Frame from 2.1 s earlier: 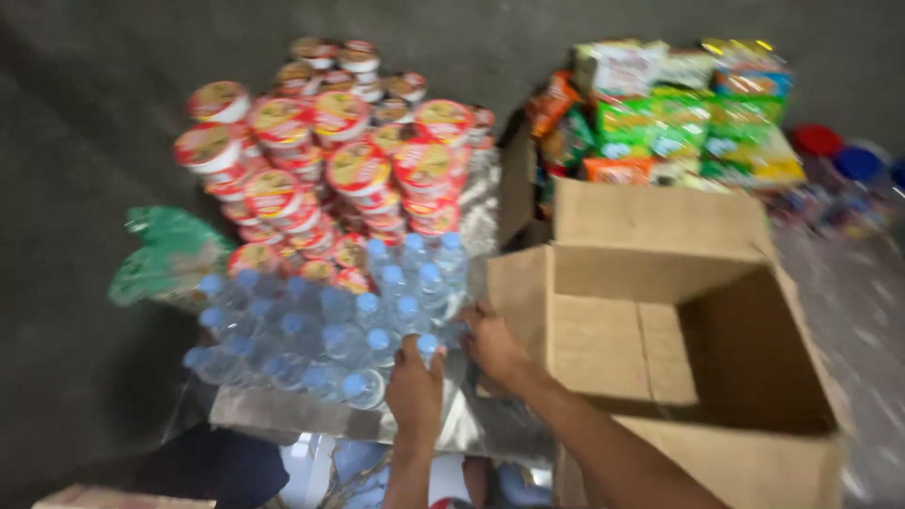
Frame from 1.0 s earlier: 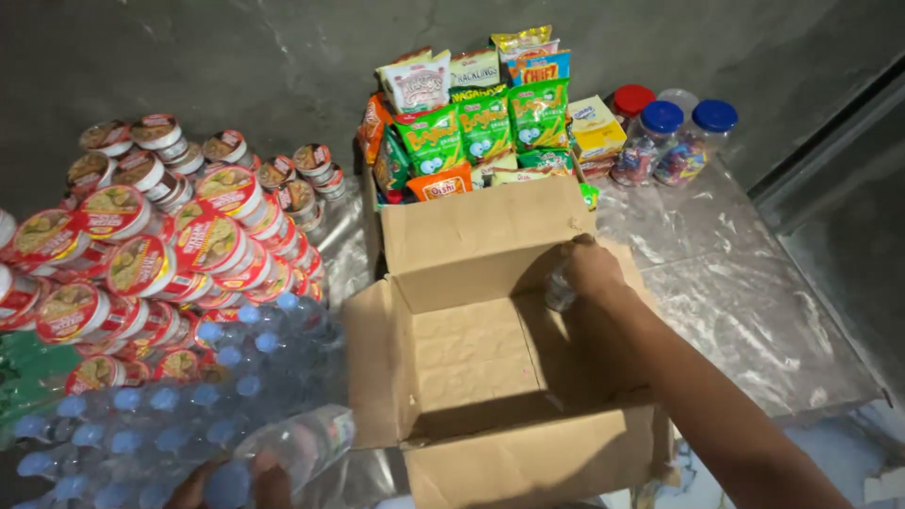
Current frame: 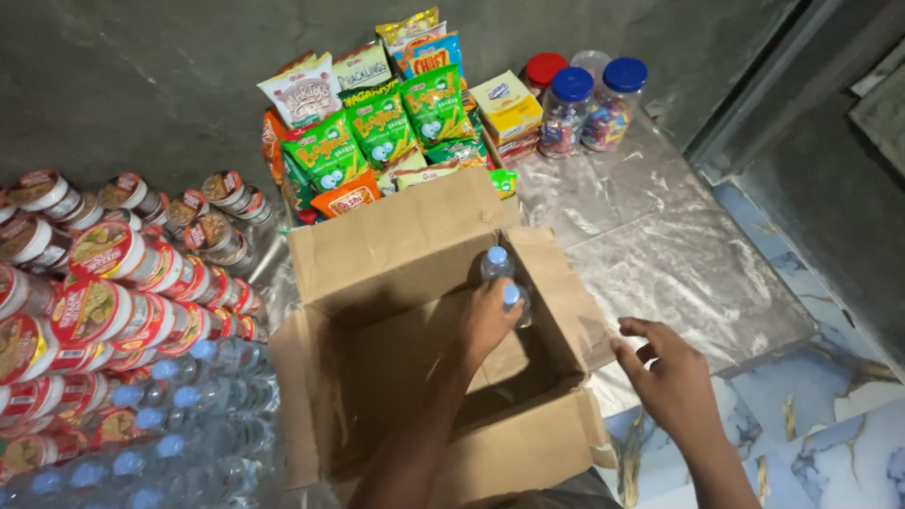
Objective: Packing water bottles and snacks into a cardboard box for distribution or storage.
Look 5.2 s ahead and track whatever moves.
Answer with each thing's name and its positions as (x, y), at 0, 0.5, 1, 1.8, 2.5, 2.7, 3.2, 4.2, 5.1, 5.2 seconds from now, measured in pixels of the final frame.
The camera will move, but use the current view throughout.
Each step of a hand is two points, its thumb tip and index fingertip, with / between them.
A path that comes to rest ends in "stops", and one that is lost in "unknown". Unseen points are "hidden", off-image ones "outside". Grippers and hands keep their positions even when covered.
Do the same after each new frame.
clear water bottle with blue cap: (515, 304) (513, 301) (501, 323) stops
clear water bottle with blue cap: hidden hidden hidden (148, 492) outside (210, 458) (519, 355) (531, 342) (511, 362) (511, 362)
clear water bottle with blue cap: hidden hidden hidden outside outside outside outside (506, 390) (540, 391) (516, 409)
left hand: (524, 300)/(513, 284) (529, 302)/(509, 272) (493, 347)/(452, 300) outside outside outside outside (520, 401)/(510, 375) (531, 401)/(531, 362) (515, 406)/(512, 363)
right hand: (617, 345)/(625, 321) (606, 351)/(612, 330) (523, 355)/(527, 332) outside/(98, 499) outside/(102, 506) (239, 463)/(215, 421) (526, 349)/(527, 326) (547, 353)/(534, 318) (567, 354)/(568, 337) (549, 353)/(548, 332)

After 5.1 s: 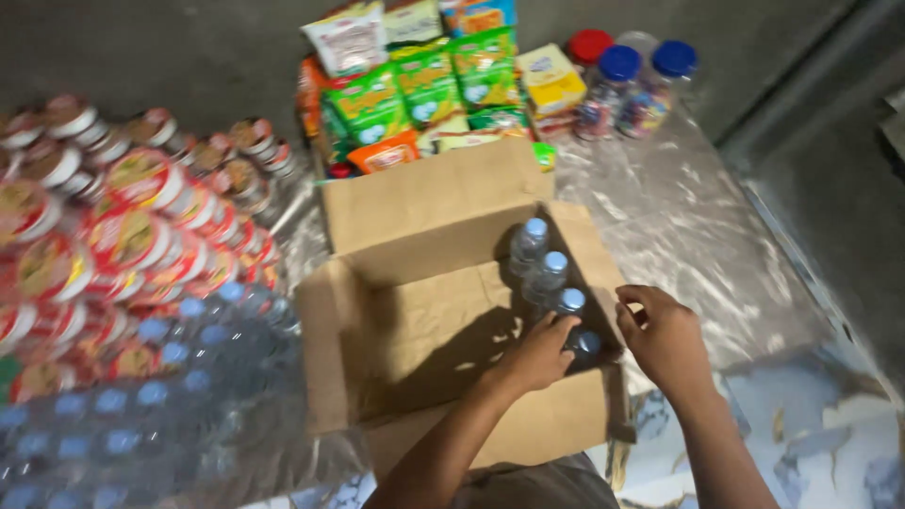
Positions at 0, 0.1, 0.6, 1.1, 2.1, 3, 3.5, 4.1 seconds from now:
clear water bottle with blue cap: (580, 348) (556, 361) stops
clear water bottle with blue cap: hidden hidden hidden (204, 354) (270, 341) (496, 262) (492, 262) (490, 257)
clear water bottle with blue cap: hidden hidden hidden (224, 379) (247, 433) (264, 438) (269, 383) (505, 290)
left hand: (571, 356)/(573, 319) (561, 356)/(560, 315) (217, 430)/(192, 413) (240, 372)/(211, 369) (255, 427)/(236, 418) (252, 431)/(235, 431) (277, 386)/(258, 368) (520, 293)/(509, 274)
right hand: (619, 308)/(620, 292) (604, 304)/(604, 285) (393, 323)/(393, 302) (232, 359)/(219, 337) (293, 333)/(297, 305) (499, 246)/(490, 230) (489, 251)/(491, 218) (535, 259)/(542, 227)

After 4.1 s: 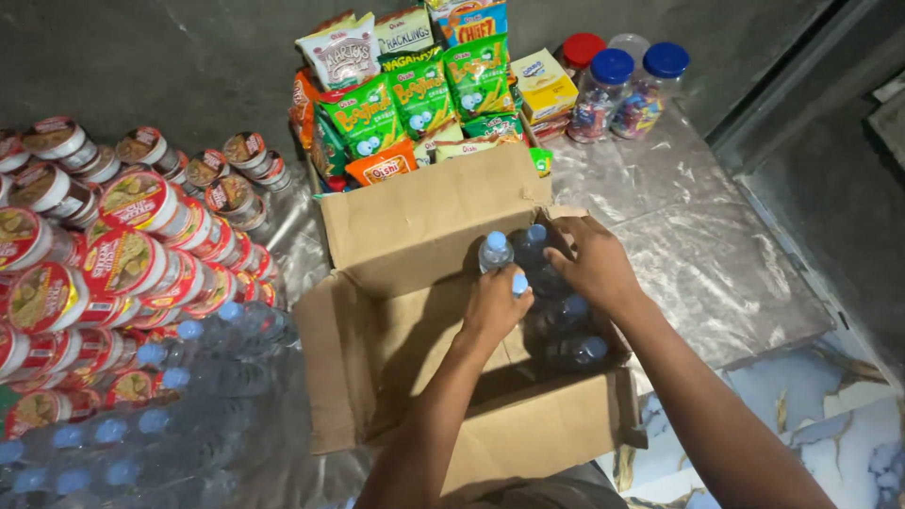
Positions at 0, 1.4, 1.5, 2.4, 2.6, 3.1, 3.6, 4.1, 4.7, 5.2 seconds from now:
clear water bottle with blue cap: hidden hidden (135, 409) (163, 431) (157, 438) (310, 348) (513, 325) (526, 323) (535, 319) (537, 322)
clear water bottle with blue cap: (118, 472) (118, 472) (118, 472) outside outside (204, 442) (388, 369) (464, 355) (538, 363) (551, 364)
left hand: (531, 292)/(519, 274) (187, 451)/(120, 464) (130, 499)/outside outside outside (184, 444)/(150, 439) (394, 368)/(377, 351) (479, 357)/(464, 343) (552, 370)/(543, 350) (563, 382)/(552, 340)
right hand: (548, 256)/(553, 225) (268, 340)/(254, 310) (223, 368)/(206, 342) (182, 423)/(164, 413) (178, 423)/(164, 407) (362, 329)/(352, 296) (522, 318)/(517, 293) (534, 321)/(526, 301) (535, 328)/(524, 305) (534, 327)/(528, 310)

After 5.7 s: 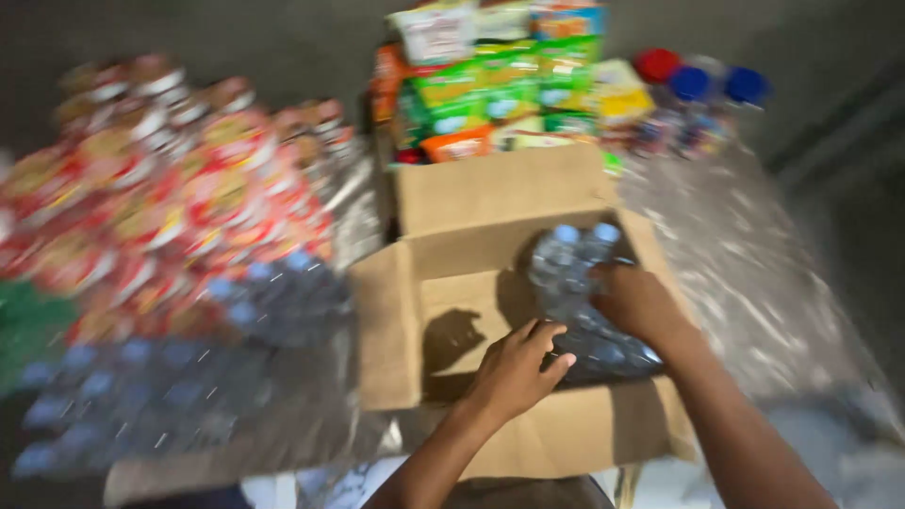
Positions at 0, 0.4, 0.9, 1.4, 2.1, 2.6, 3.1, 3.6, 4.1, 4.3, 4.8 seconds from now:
clear water bottle with blue cap: (235, 327) (235, 327) (235, 327) (237, 324) (364, 276) (507, 271) (507, 270) (510, 256) (509, 252) (498, 263) (498, 263)
clear water bottle with blue cap: hidden hidden (199, 382) (201, 431) (265, 434) (319, 424) (480, 324) (525, 288) (521, 284) (506, 296) (506, 296)
left hand: (572, 364)/(561, 330) (272, 358)/(249, 344) (214, 379)/(178, 373) (212, 421)/(184, 419) (269, 440)/(230, 435) (331, 426)/(290, 417) (500, 325)/(477, 304) (535, 293)/(523, 268) (524, 295)/(506, 258) (443, 287)/(438, 258) (261, 279)/(227, 245)
right hand: (594, 299)/(592, 277) (451, 302)/(446, 280) (289, 332)/(279, 315) (252, 322)/(240, 308) (399, 256)/(390, 223) (505, 255)/(498, 241) (514, 255)/(504, 235) (517, 253)/(506, 240) (518, 253)/(512, 234) (523, 246)/(528, 240) (438, 266)/(438, 251)

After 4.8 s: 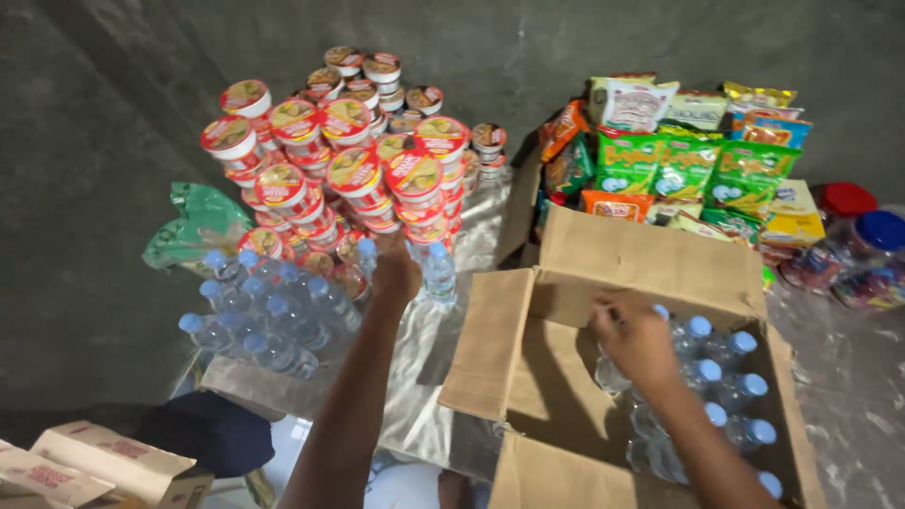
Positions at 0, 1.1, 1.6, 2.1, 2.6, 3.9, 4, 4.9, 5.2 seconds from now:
clear water bottle with blue cap: (438, 273) (434, 274) (532, 290) (641, 386) (644, 395) (638, 402) stops
clear water bottle with blue cap: (406, 260) (369, 376) (384, 384) (463, 392) (556, 381) (637, 443) (638, 448) hidden hidden
clear water bottle with blue cap: (280, 355) (280, 355) (280, 355) (280, 355) (280, 355) (280, 355) (280, 355) (256, 354) (250, 345)
left hand: (409, 262)/(396, 224) (384, 370)/(360, 363) (400, 377)/(379, 366) (478, 387)/(454, 370) (583, 389)/(574, 362) (648, 460)/(662, 425) (648, 463)/(662, 420) (266, 342)/(227, 324) (270, 340)/(250, 334)
right hand: (597, 309)/(600, 295) (438, 272)/(439, 251) (569, 277)/(579, 244) (646, 387)/(653, 362) (646, 399)/(649, 372) (691, 392)/(694, 379) (690, 390)/(691, 375) (491, 347)/(488, 331) (364, 320)/(366, 304)

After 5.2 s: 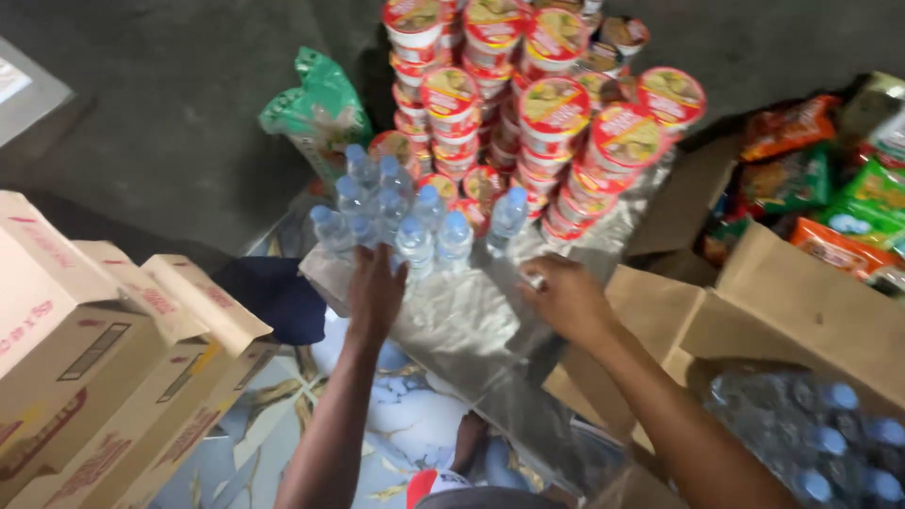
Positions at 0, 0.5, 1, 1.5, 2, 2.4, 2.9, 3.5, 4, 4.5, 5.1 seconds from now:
clear water bottle with blue cap: (454, 242) (456, 255) (612, 281) (798, 388) (749, 383) (803, 403) (860, 411) (860, 411) hidden hidden hidden
clear water bottle with blue cap: (379, 262) (414, 345) (469, 381) (566, 408) (659, 448) (775, 440) (764, 416) (730, 401) hidden hidden hidden
clear water bottle with blue cap: hidden hidden hidden hidden hidden hidden hidden hidden hidden (396, 241) (406, 282)
left hand: (405, 267)/(388, 253) (426, 346)/(410, 332) (493, 392)/(474, 370) (601, 428)/(590, 402) (724, 478)/(717, 450) (871, 484)/(874, 452) (807, 446)/(816, 420) (764, 426)/(772, 401) (766, 404)/(761, 351) (434, 242)/(408, 209) (419, 289)/(402, 271)
right hand: (520, 287)/(524, 270) (456, 248)/(455, 225) (655, 290)/(674, 258) (816, 387)/(832, 366) (759, 372)/(762, 347) (815, 391)/(831, 364) (893, 452)/outside (897, 467)/outside (828, 365)/(842, 336) (507, 247)/(507, 221) (412, 229)/(410, 195)

